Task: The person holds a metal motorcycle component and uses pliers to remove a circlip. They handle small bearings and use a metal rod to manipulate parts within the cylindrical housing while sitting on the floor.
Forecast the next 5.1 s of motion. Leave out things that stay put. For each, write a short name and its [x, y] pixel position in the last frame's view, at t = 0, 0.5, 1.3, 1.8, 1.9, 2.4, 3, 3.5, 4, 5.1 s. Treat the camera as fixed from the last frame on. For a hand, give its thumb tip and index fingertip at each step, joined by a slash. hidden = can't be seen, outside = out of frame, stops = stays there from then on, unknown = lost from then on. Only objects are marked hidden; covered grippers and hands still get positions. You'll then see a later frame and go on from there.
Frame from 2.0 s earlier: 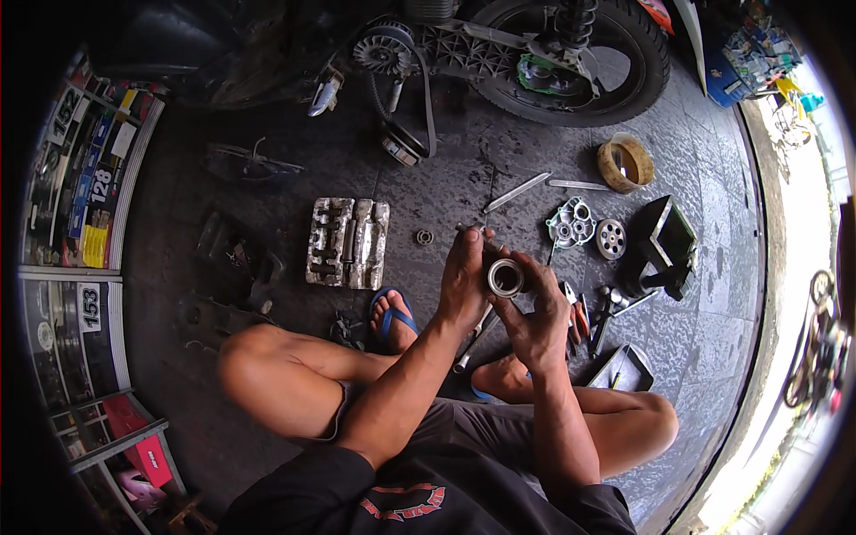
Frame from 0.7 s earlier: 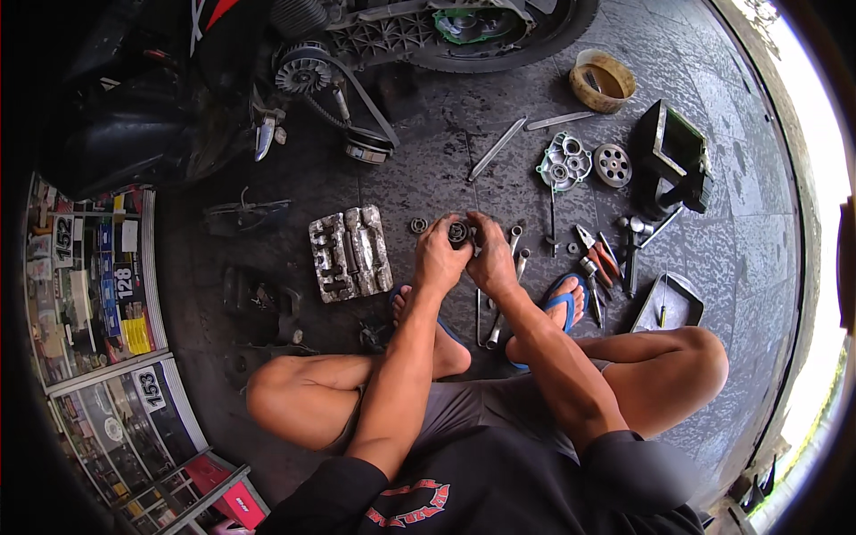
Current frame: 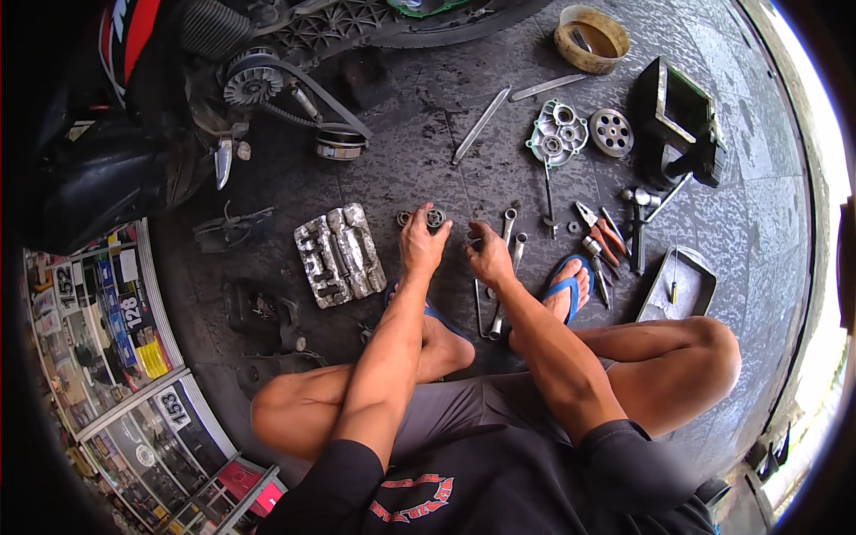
small ball bearing: [433, 218] [434, 221] [435, 221] [432, 221] [432, 221] [432, 221] [432, 221] [436, 220] [431, 231] [449, 233]
left hand: [448, 218]/[428, 200] [450, 219]/[428, 198] [451, 216]/[433, 200] [456, 223]/[421, 205] [457, 222]/[421, 204] [460, 222]/[423, 204] [456, 212]/[424, 204] [454, 213]/[428, 205] [440, 215]/[435, 218] [460, 234]/[439, 220]
right hand: [467, 243]/[473, 220] [464, 245]/[469, 220] [466, 251]/[471, 226] [470, 243]/[476, 222] [471, 240]/[476, 220] [479, 238]/[486, 218] [484, 244]/[490, 226] [483, 243]/[490, 226] [480, 213]/[477, 221] [460, 235]/[459, 217]

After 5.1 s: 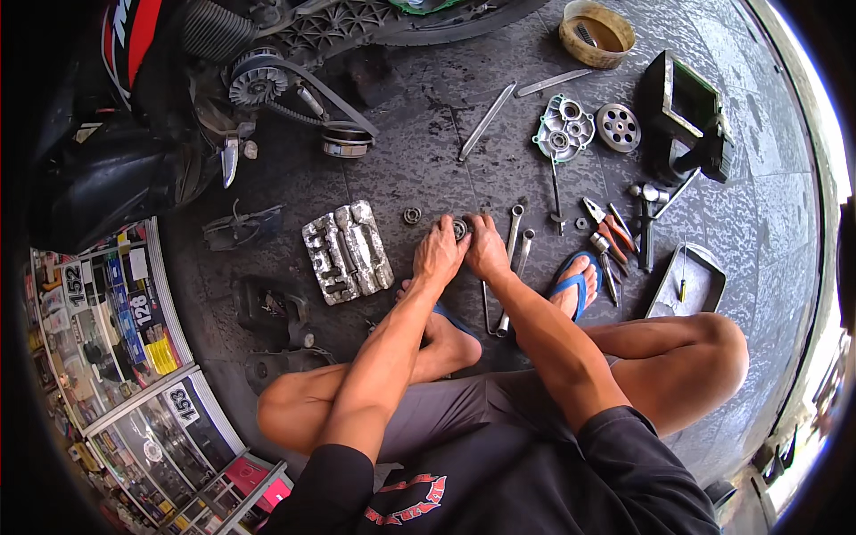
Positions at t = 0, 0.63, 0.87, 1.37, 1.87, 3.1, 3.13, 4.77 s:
ball-peen hammer: [646, 219] [646, 219] [646, 219] [660, 209] [512, 226] [469, 245] [469, 247] [537, 214]
left hand: [470, 230]/[449, 216] [472, 229]/[450, 213] [472, 230]/[450, 213] [489, 217]/[465, 208] [492, 214]/[472, 208] [494, 223]/[475, 209] [492, 223]/[473, 210] [506, 259]/[501, 263]
right hand: [470, 231]/[469, 213] [482, 245]/[490, 218] [532, 208]/[544, 193] [645, 214]/[654, 225] [523, 248]/[542, 230] [494, 254]/[514, 242] [492, 256]/[511, 243] [541, 217]/[551, 235]

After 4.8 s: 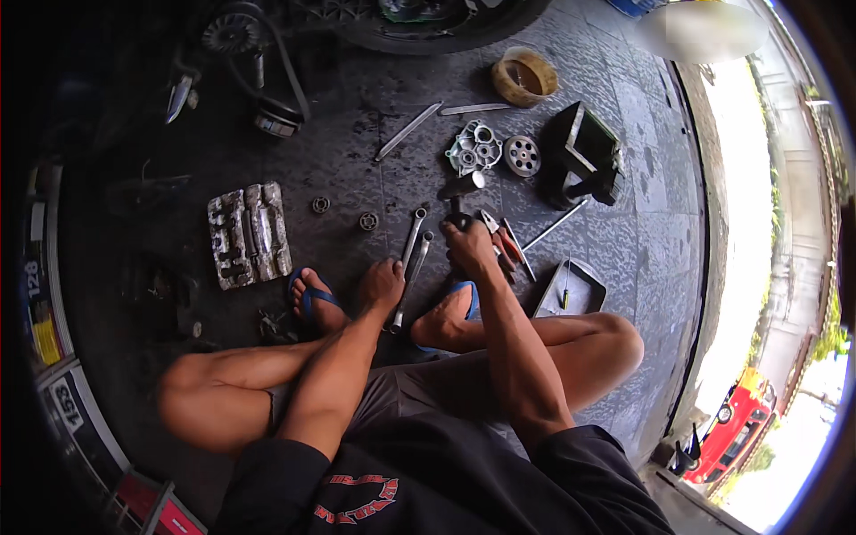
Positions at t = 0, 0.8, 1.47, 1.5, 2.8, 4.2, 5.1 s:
ball-peen hammer: [460, 205] [426, 236] [418, 246] stops
thin dark pointed tool: [460, 203] [460, 203] [460, 203] [460, 203] [467, 198] [448, 196] [341, 223]
left hand: [404, 260]/[397, 264] [389, 254]/[379, 262] [357, 254]/[352, 261] [359, 254]/[354, 261] [355, 249]/[351, 258] [373, 236]/[355, 225] [393, 222]/[374, 208]
right hand: [448, 219]/[454, 236] [408, 242]/[418, 257] [540, 229]/[538, 236] [538, 233]/[536, 240] [471, 208]/[477, 208] [462, 203]/[461, 198] [378, 218]/[389, 211]

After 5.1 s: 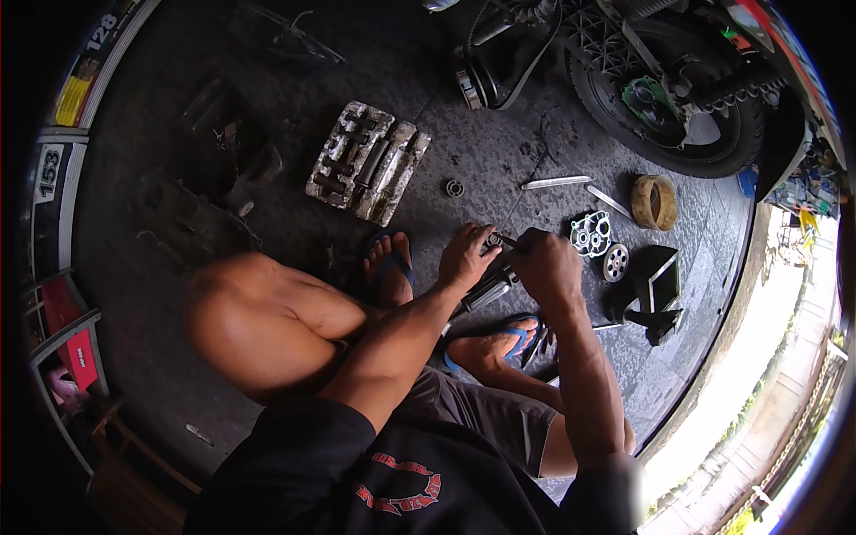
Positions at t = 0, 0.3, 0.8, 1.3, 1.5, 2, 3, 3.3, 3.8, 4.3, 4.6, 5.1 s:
ball-peen hammer: [495, 284] [495, 284] [495, 284] [495, 284] [495, 284] [495, 284] [507, 275] [522, 276] [614, 299] [589, 307] [604, 294] [694, 358]
T-handle socket wrench: [605, 326] [605, 326] [605, 326] [605, 326] [605, 326] [603, 331] [499, 221] [493, 214] [484, 219] stops
thin dark pointed tool: [512, 242] [515, 238] [515, 240] [553, 264] [552, 255] stops
left hand: [499, 244]/[493, 222] [500, 240]/[493, 219] [499, 242]/[492, 221] [496, 235]/[490, 219] [484, 223]/[482, 215] [499, 176]/[492, 183] [427, 190]/[396, 176] [427, 190]/[404, 179] [427, 191]/[411, 181] stops
right hand: [519, 248]/[526, 247] [524, 246]/[528, 244] [517, 241]/[526, 241] [548, 270]/[554, 267] [573, 287]/[580, 293] [570, 326]/[573, 326] [473, 273]/[480, 292] [499, 277]/[498, 286] [574, 313]/[576, 308] [558, 343]/[559, 334] [569, 332]/[570, 329] [642, 404]/[645, 362]

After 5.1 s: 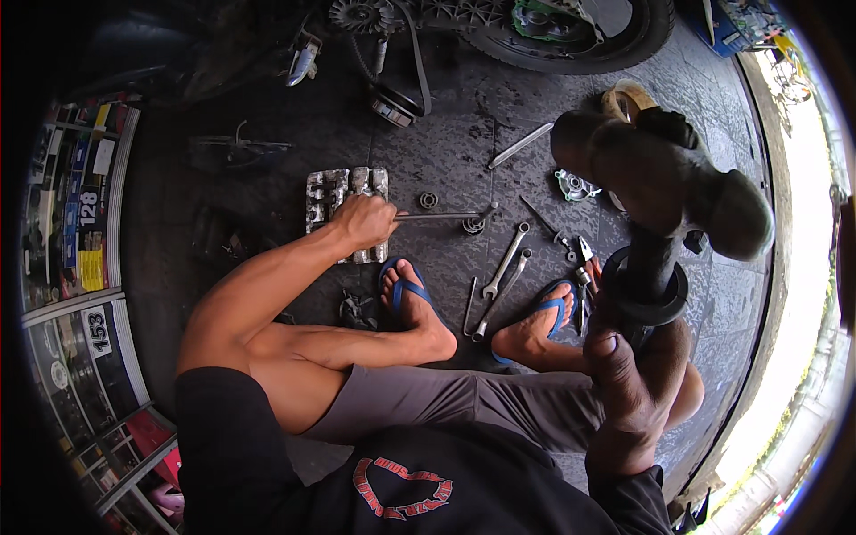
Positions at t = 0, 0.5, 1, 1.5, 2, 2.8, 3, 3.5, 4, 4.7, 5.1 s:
ball-peen hammer: [655, 241] [550, 220] [531, 237] [531, 237] [531, 237] [535, 246] [543, 245] [554, 237] [569, 215] [554, 239] [604, 261]
left hand: [398, 218]/[383, 216] [399, 218]/[383, 216] [400, 218]/[383, 217] [398, 219]/[382, 217] [397, 221]/[382, 219] [396, 222]/[384, 217] [396, 222]/[383, 217] [401, 216]/[387, 214] [405, 217]/[388, 218] [396, 212]/[381, 209] [419, 218]/[399, 218]
right hand: [602, 329]/[606, 276] [537, 252]/[553, 256] [481, 246]/[501, 215] [472, 228]/[481, 211] [474, 233]/[485, 216] [521, 247]/[541, 253] [532, 251]/[538, 262] [557, 272]/[570, 262] [563, 257]/[575, 255] [551, 270]/[561, 270] [599, 263]/[617, 271]

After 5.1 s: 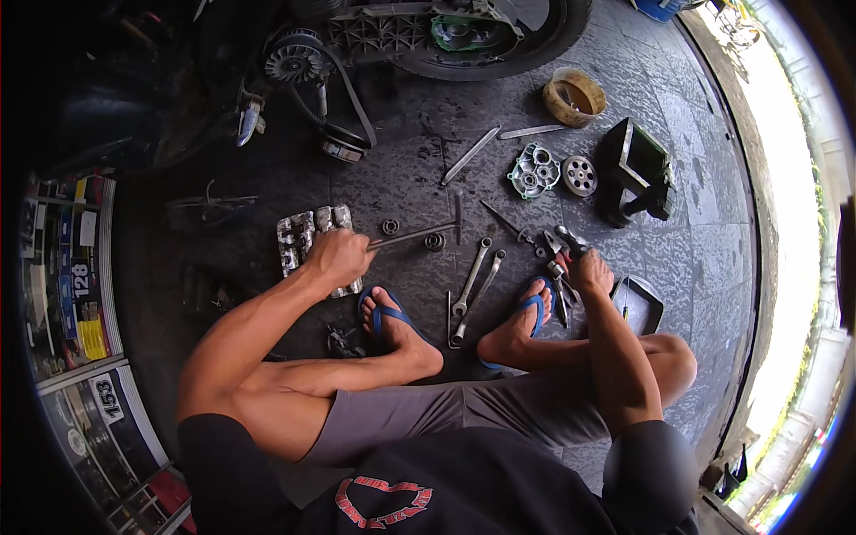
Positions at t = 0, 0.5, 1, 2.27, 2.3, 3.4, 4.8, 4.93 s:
small ball bearing: [435, 241] [435, 241] hidden [424, 261] [423, 260] [457, 235] hidden hidden
cylindrical metal socket: hidden hidden hidden [484, 271] [481, 273] [453, 281] stops
ball-peen hammer: [576, 251] [600, 256] [598, 269] stops
T-handle socket wrench: [412, 235] [536, 260] [520, 262] [537, 258] stops
left hand: [383, 244]/[365, 247] [529, 277]/[511, 277] [478, 249]/[469, 223] [420, 243]/[424, 241] [420, 243]/[422, 240] [446, 234]/[451, 212] [753, 318]/[694, 177] [731, 358]/[689, 210]
right hand: [570, 254]/[592, 258] [589, 237]/[588, 236] [558, 227]/[559, 225] [472, 279]/[484, 270] [470, 281]/[482, 271] [461, 248]/[469, 219] [416, 278]/[404, 280] [533, 274]/[520, 255]

